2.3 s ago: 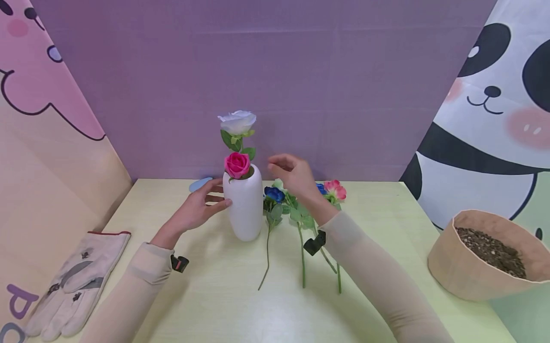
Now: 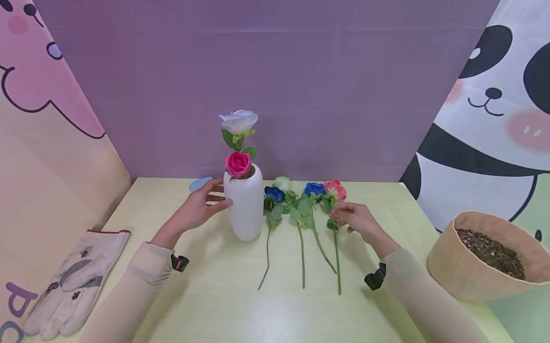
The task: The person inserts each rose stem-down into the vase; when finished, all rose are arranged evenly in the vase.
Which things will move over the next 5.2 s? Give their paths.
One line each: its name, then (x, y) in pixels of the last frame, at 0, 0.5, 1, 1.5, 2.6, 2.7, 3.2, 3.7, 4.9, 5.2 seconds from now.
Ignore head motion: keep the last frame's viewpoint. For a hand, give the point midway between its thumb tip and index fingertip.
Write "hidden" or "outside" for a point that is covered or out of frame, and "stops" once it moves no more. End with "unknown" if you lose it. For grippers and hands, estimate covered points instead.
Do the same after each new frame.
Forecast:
coral pink rose: (333, 208) (333, 208) (333, 208) (333, 208) (336, 207) (336, 207) (338, 203) (343, 197) (345, 168) (348, 163)
right hand: (341, 209) (346, 220) (348, 226) (346, 229) (345, 230) (345, 230) (345, 225) (345, 217) (343, 191) (343, 185)

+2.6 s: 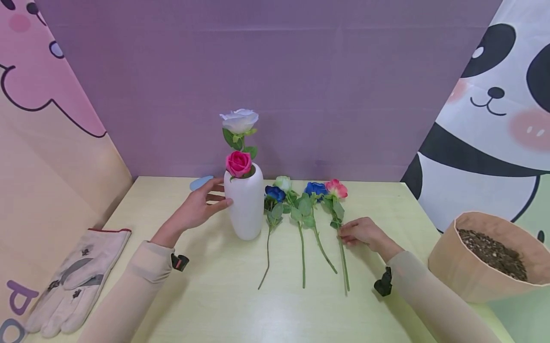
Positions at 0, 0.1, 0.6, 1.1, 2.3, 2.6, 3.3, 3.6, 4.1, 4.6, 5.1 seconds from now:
coral pink rose: (336, 208) (336, 208) (337, 204) (342, 197) (350, 171) (352, 165) (359, 150) (357, 143) (357, 132) (352, 126) (349, 124)
right hand: (345, 230) (345, 230) (345, 225) (346, 217) (344, 191) (344, 184) (341, 167) (338, 161) (334, 149) (327, 143) (322, 141)

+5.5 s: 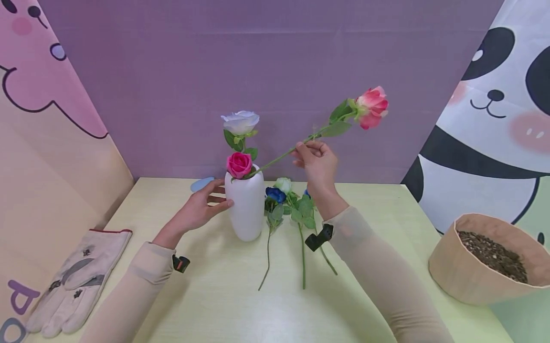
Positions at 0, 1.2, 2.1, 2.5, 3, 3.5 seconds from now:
coral pink rose: (337, 125) (318, 122) (309, 116) (299, 116) (295, 116) (277, 117)
right hand: (310, 144) (296, 147) (288, 149) (279, 149) (276, 150) (269, 155)

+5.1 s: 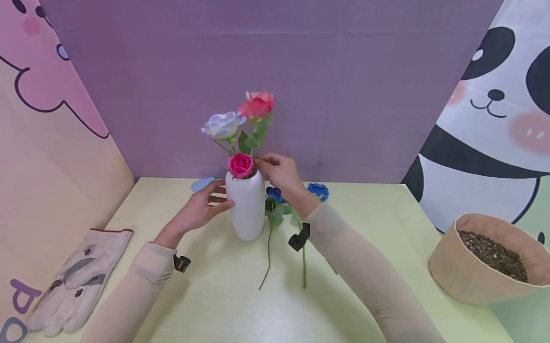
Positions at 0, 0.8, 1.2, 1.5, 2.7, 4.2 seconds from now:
coral pink rose: (258, 131) (258, 146) stops
bright blue rose: (318, 194) (318, 194) (318, 194) (318, 194) (318, 194) (313, 205)
right hand: (266, 162) (281, 169) (293, 171) (304, 178) (326, 208) (325, 223)

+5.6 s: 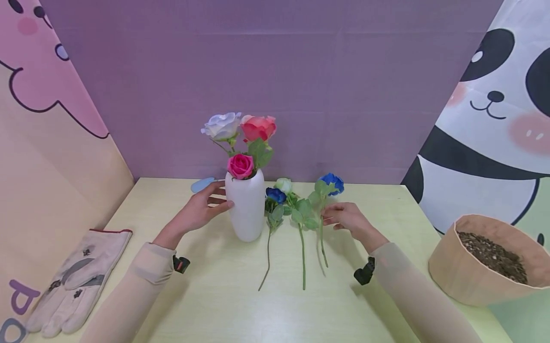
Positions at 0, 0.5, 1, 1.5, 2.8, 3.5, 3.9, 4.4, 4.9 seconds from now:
bright blue rose: (325, 195) (331, 183) (334, 170) (337, 162) (336, 137) (338, 129) (330, 129) (305, 135) (298, 139)
right hand: (331, 210) (332, 198) (331, 187) (334, 179) (325, 148) (323, 138) (315, 140) (293, 151) (286, 153)

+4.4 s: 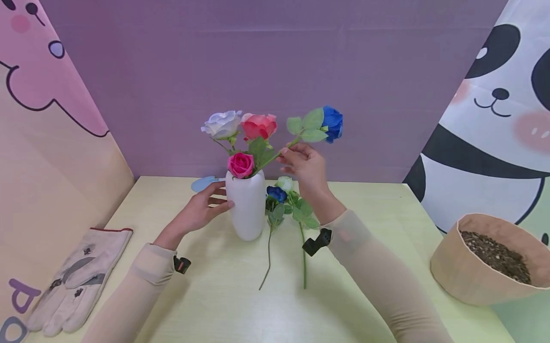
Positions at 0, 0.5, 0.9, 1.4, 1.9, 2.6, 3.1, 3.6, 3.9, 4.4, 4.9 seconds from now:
bright blue rose: (306, 133) (299, 138) (289, 135) (278, 128) (270, 119) (269, 117) (263, 113) (257, 110) (250, 110) (265, 115) (265, 115)
right hand: (294, 149) (287, 152) (281, 154) (277, 155) (272, 158) (273, 155) (270, 158) (271, 156) (269, 161) (271, 162) (278, 164)

